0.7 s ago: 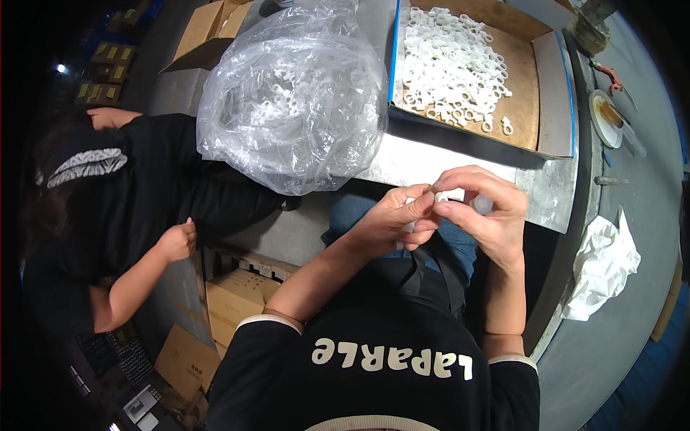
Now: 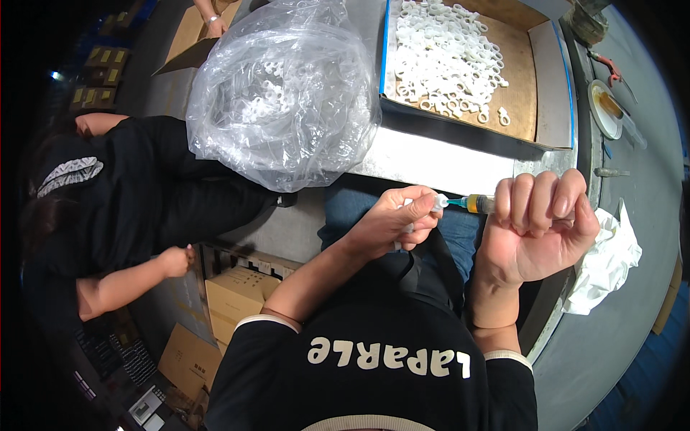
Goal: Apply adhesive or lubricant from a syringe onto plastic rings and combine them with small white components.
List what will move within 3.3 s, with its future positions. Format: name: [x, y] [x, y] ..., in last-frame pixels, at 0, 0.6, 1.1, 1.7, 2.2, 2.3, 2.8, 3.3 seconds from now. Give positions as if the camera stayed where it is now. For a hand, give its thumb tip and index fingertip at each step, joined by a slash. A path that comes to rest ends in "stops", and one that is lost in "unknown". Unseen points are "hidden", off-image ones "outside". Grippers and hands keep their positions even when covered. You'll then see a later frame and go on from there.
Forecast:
syringe with teal tip: [505, 206] [503, 207] [523, 195] [531, 195] [528, 201] [516, 204] [535, 200] [521, 202]
bunch of white plastic rings: [428, 206] [427, 211] [429, 199] [427, 177] [439, 200] [439, 197] [383, 193] hidden
left hand: [430, 192]/[436, 214] [433, 194]/[438, 219] [435, 180]/[445, 203] [437, 140]/[454, 144] [454, 160]/[464, 175] [448, 158]/[459, 173] [394, 160]/[395, 178] [396, 193]/[393, 190]
right hand: [590, 199]/[562, 213] [583, 194]/[560, 206] [604, 175]/[585, 160] [616, 187]/[592, 187] [611, 195]/[588, 194] [601, 188]/[578, 195] [607, 191]/[588, 196] [594, 188]/[575, 193]

